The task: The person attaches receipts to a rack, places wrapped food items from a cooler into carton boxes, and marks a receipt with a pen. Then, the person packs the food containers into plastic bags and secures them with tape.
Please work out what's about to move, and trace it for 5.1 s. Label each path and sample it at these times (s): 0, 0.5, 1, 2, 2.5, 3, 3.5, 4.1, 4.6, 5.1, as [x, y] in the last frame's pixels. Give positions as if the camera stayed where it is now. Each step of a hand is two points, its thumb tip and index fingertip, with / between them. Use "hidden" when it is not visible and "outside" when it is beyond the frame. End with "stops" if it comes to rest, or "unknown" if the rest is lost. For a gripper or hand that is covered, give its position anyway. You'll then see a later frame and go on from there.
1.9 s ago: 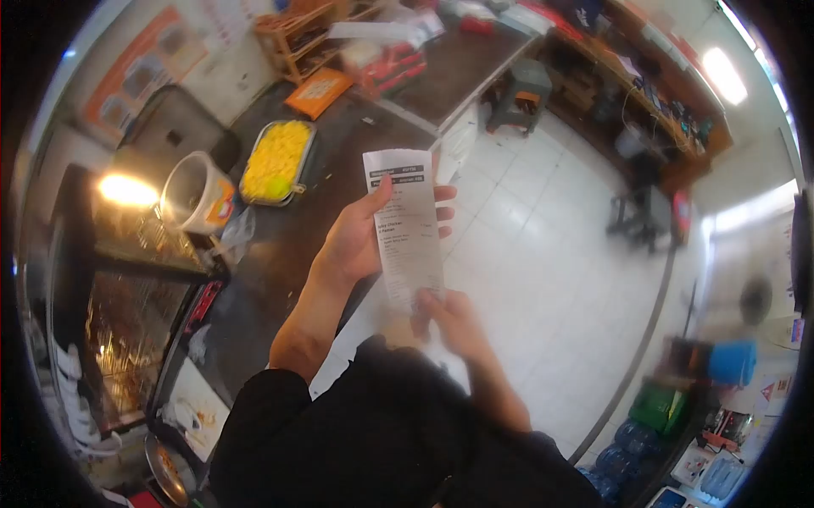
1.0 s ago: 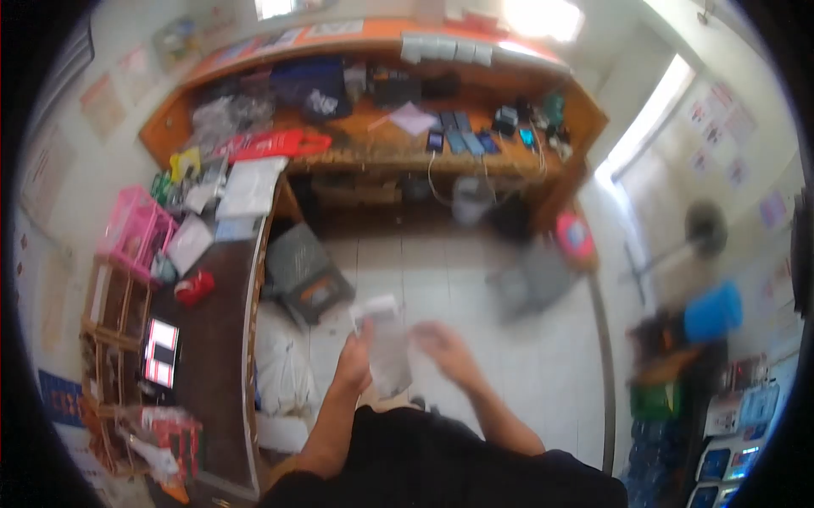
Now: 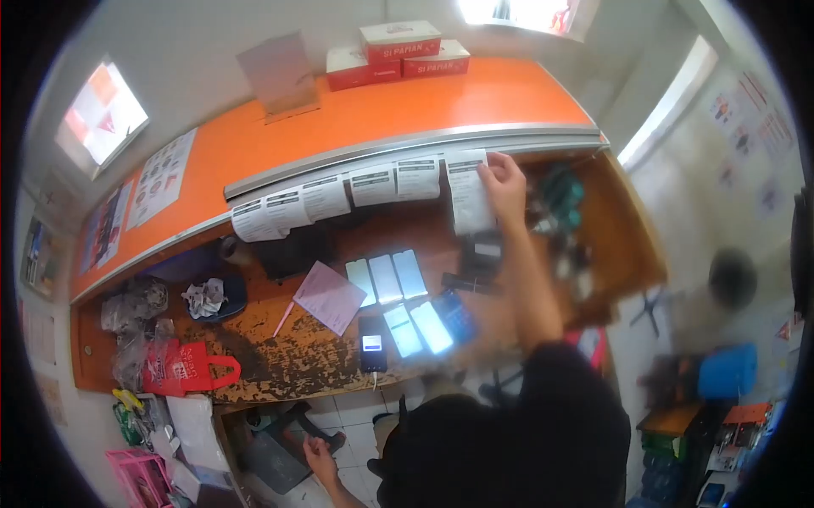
long white printed receipt: [469, 192] [478, 186] [490, 218] [445, 236] [359, 211] [357, 206] [359, 208] hidden hidden hidden
left hand: [319, 440]/[308, 434] [354, 358]/[335, 346] [444, 196]/[420, 165] [375, 195]/[356, 164] [326, 217]/[328, 180] [334, 204]/[344, 174] [343, 201]/[348, 172] [350, 363]/[333, 347] outside outside
right hand: [483, 165]/[486, 158] [499, 172]/[503, 161] [514, 202]/[518, 195] [468, 217]/[471, 208] [376, 181]/[373, 174] [368, 175]/[366, 170] [371, 176]/[368, 167] [395, 393]/[393, 389] [389, 504]/[386, 502] outside

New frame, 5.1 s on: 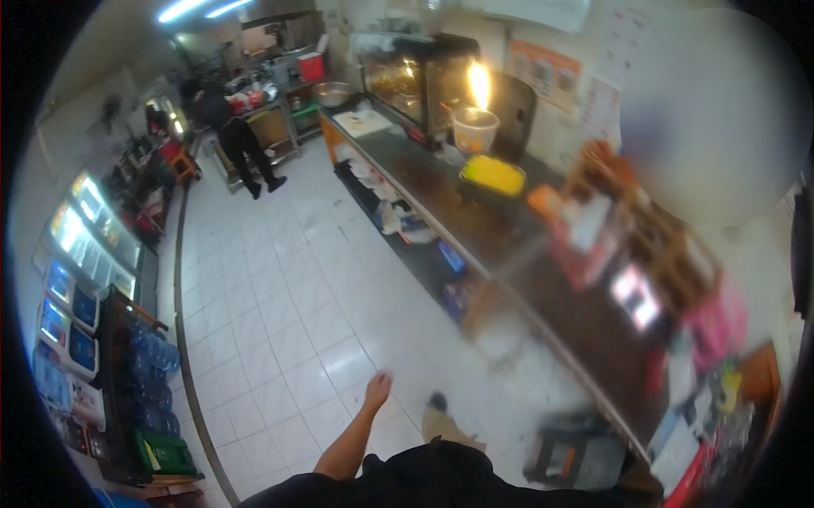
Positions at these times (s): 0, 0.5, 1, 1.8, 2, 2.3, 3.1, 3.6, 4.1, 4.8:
left hand: [392, 380]/[389, 374] [300, 324]/[301, 332] [314, 161]/[316, 162] [271, 159]/[271, 161] [272, 154]/[273, 156] [297, 110]/[296, 110] [309, 109]/[310, 107] [282, 116]/[283, 115] [243, 128]/[242, 127] [245, 115]/[246, 115]
right hand: [514, 463]/[516, 463] [473, 211]/[479, 209] [372, 202]/[374, 205] [357, 104]/[357, 101] [354, 99]/[355, 99] [309, 119]/[310, 118] [312, 107]/[312, 107] [281, 132]/[281, 133] [248, 127]/[253, 125] [242, 108]/[244, 111]

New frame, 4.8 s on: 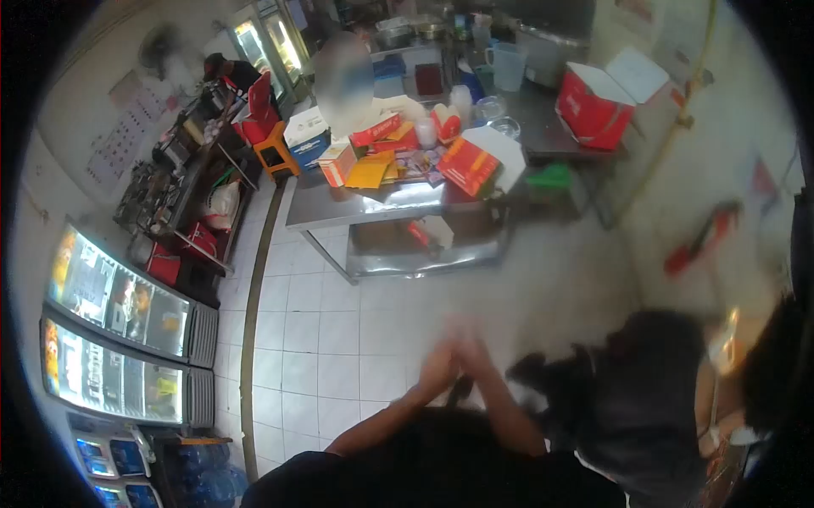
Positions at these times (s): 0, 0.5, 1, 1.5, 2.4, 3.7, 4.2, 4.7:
stack of flat yellow and white cartons: [369, 171] [369, 171] [373, 171] [369, 148] [567, 170] [665, 198] [648, 189] [632, 118]
left hand: [455, 354]/[457, 341] [437, 258]/[447, 254] [366, 182]/[373, 169] [346, 150]/[350, 144] [577, 150]/[581, 146] [585, 118]/[586, 112] [621, 89]/[614, 89] [619, 78]/[613, 81]
right hand: [453, 331]/[453, 318] [452, 250]/[458, 246] [437, 230]/[435, 230] [403, 187]/[407, 186] [581, 178]/[581, 182] [663, 189]/[669, 189] [656, 187]/[664, 181] [656, 130]/[658, 125]

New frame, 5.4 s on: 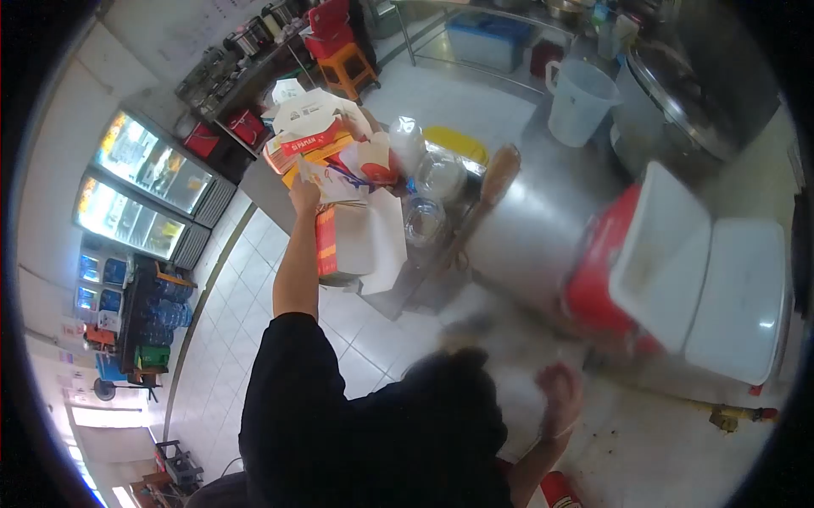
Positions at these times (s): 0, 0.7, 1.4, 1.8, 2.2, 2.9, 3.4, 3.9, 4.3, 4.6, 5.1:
yellow, green and white carton box: hidden [558, 307] [587, 411] [597, 411] [590, 435] [572, 401] [571, 430] [515, 270] [529, 211] [545, 215] [545, 223]
left hand: [307, 179]/[301, 172] [535, 289]/[542, 280] [593, 395]/[626, 382] [594, 388]/[623, 354] [603, 401]/[618, 386] [571, 396]/[584, 386] [572, 382]/[580, 376] [484, 259]/[492, 253] [495, 216]/[489, 204] [519, 221]/[511, 216] [522, 234]/[509, 225]
right hand: [559, 376]/[559, 364] [566, 336]/[566, 317] [609, 413]/[611, 397] [588, 434]/[600, 429] [563, 436]/[566, 436] [564, 468]/[588, 461] [543, 466]/[550, 462] [633, 340]/[641, 317] [618, 285]/[621, 293] [598, 311]/[600, 303] [609, 299]/[602, 299]

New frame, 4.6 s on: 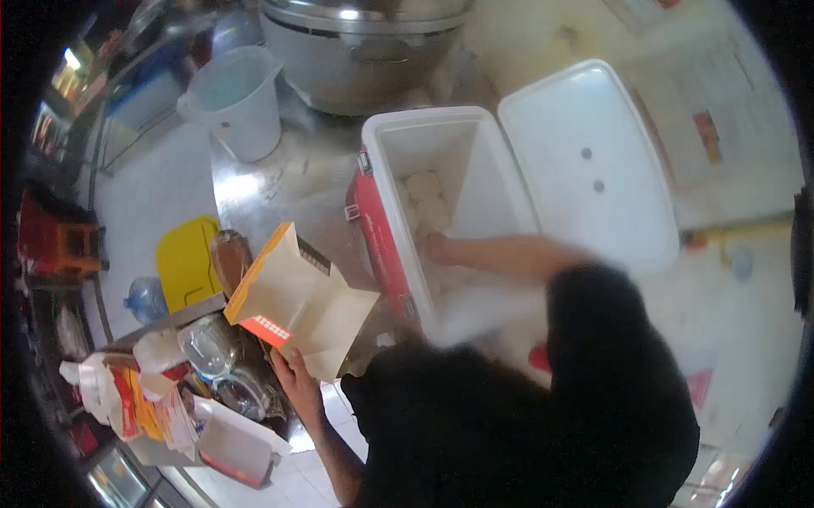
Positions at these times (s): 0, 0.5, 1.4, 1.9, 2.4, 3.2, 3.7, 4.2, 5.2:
yellow, green and white carton box: [301, 305] [308, 311] [286, 322] [265, 324] [265, 326] [265, 345] [277, 337] [283, 321] [259, 383]
pair of white wrapped food portions: hidden hidden hidden [399, 268] [308, 374] [300, 361] [317, 351] [327, 353] [290, 400]
white wrapped food portion: hidden hidden hidden hidden hidden hidden [430, 240] [330, 348] [281, 365]
left hand: [291, 351]/[281, 341] [306, 358]/[288, 349] [304, 368]/[299, 345] [282, 368]/[256, 355] [283, 382]/[288, 339] [271, 411]/[270, 364] [283, 380]/[294, 335] [287, 368]/[300, 325] [280, 409]/[285, 374]
right hand: [426, 256]/[421, 247] [429, 270]/[422, 271] [456, 240]/[438, 230] [433, 277]/[384, 254] [302, 363]/[301, 339] [439, 266]/[437, 254] [453, 260]/[422, 226] [352, 346]/[316, 306] [404, 246]/[399, 222]

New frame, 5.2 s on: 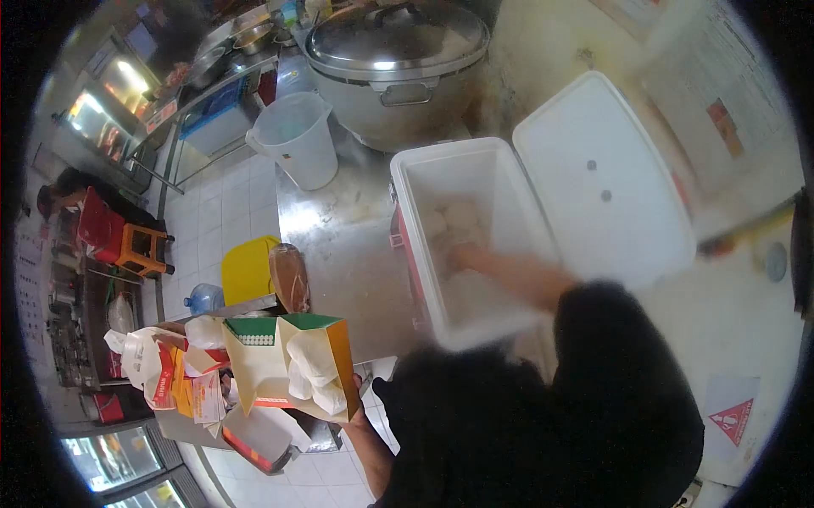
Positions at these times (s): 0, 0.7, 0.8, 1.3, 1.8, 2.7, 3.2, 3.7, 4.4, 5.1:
yellow, green and white carton box: [290, 367] [292, 384] [297, 386] [303, 417] [306, 411] [295, 407] [293, 399] [299, 380] [319, 338] [317, 308]
pair of white wrapped food portions: [314, 387] [320, 403] [325, 406] [334, 429] [338, 425] [323, 420] [320, 414] [324, 392] [344, 343] [346, 319]
white wrapped food portion: [313, 356] [315, 372] [318, 373] [319, 402] [321, 395] [311, 392] [310, 385] [318, 363] [337, 316] [339, 287]
left hand: [303, 394]/[315, 364] [310, 408]/[315, 378] [312, 411]/[315, 382] [332, 427]/[326, 403] [340, 421]/[331, 400] [340, 414]/[305, 409] [348, 401]/[302, 403] [305, 405]/[307, 375] [327, 342]/[329, 326] [312, 333]/[321, 305]
right hand: [443, 269]/[440, 249] [459, 288]/[458, 283] [457, 286]/[457, 282] [451, 264]/[452, 264] [448, 219]/[447, 215] [475, 265]/[473, 258] [465, 269]/[462, 263] [437, 227]/[438, 222] [437, 189]/[433, 186] [443, 172]/[435, 170]

